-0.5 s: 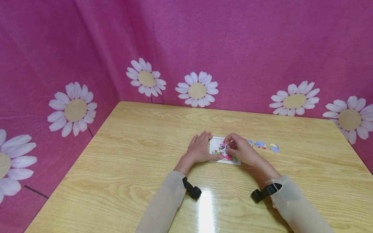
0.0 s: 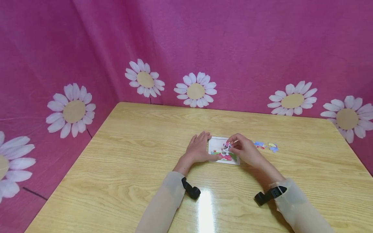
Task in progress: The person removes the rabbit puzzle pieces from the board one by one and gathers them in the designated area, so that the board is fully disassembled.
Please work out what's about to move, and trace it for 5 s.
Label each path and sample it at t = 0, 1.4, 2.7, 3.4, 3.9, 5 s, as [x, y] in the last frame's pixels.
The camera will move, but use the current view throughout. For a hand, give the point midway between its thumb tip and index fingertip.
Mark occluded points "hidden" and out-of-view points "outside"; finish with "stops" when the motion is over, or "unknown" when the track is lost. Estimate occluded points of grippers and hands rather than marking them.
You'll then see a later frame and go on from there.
rabbit face puzzle piece: [227, 148] [252, 152] [263, 156] [262, 156] hidden hidden
right hand: [229, 145] [253, 148] [264, 151] [263, 150] [244, 148] [235, 147]

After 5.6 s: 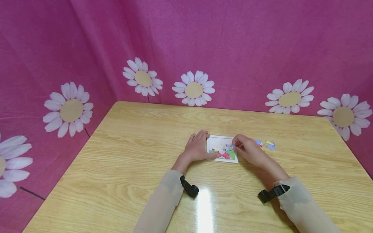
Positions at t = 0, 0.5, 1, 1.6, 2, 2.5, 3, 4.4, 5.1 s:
light blue edge puzzle piece: [230, 148] [230, 148] [230, 148] [229, 148] [232, 148] [243, 149] [252, 151] [273, 155] [273, 155]
right hand: [233, 145] [233, 145] [233, 146] [232, 145] [236, 144] [246, 146] [256, 148] [276, 151] [276, 151]

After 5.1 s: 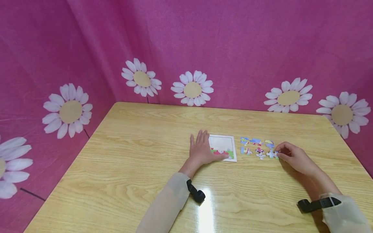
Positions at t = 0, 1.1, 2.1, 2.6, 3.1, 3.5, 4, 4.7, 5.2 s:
green corner puzzle piece with red tab: [213, 150] [213, 150] [211, 152] [211, 152] [212, 152] [212, 152] [215, 152] [230, 156] [240, 160]
right hand: [275, 150] [252, 147] [217, 150] [214, 150] [214, 149] [215, 148] [219, 147] [232, 151] [243, 155]

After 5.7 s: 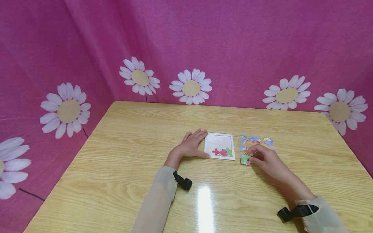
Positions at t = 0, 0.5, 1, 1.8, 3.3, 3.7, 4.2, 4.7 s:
red dress puzzle piece: [219, 152] [219, 152] [219, 152] [219, 152] [219, 152] [219, 152] [223, 151] [231, 153]
right hand: [247, 155] [247, 156] [247, 156] [235, 151] [224, 149] [224, 149] [229, 148] [237, 151]

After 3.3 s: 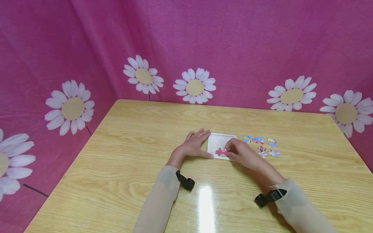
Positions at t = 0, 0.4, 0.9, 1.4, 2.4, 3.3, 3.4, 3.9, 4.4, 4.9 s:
red dress puzzle piece: [222, 152] [222, 152] [227, 152] [234, 154] [255, 159] [264, 164] stops
right hand: [227, 150] [227, 149] [233, 149] [240, 151] [260, 156] [268, 161] [268, 161] [267, 158] [245, 154] [231, 150]

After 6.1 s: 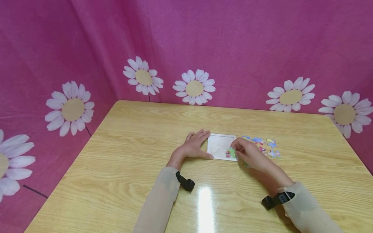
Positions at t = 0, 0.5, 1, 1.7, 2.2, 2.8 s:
green corner puzzle piece with pink patch: [231, 153] [237, 152] [251, 156] [269, 160] [278, 163] [279, 166]
right hand: [234, 148] [240, 148] [254, 151] [271, 155] [280, 157] [280, 159]

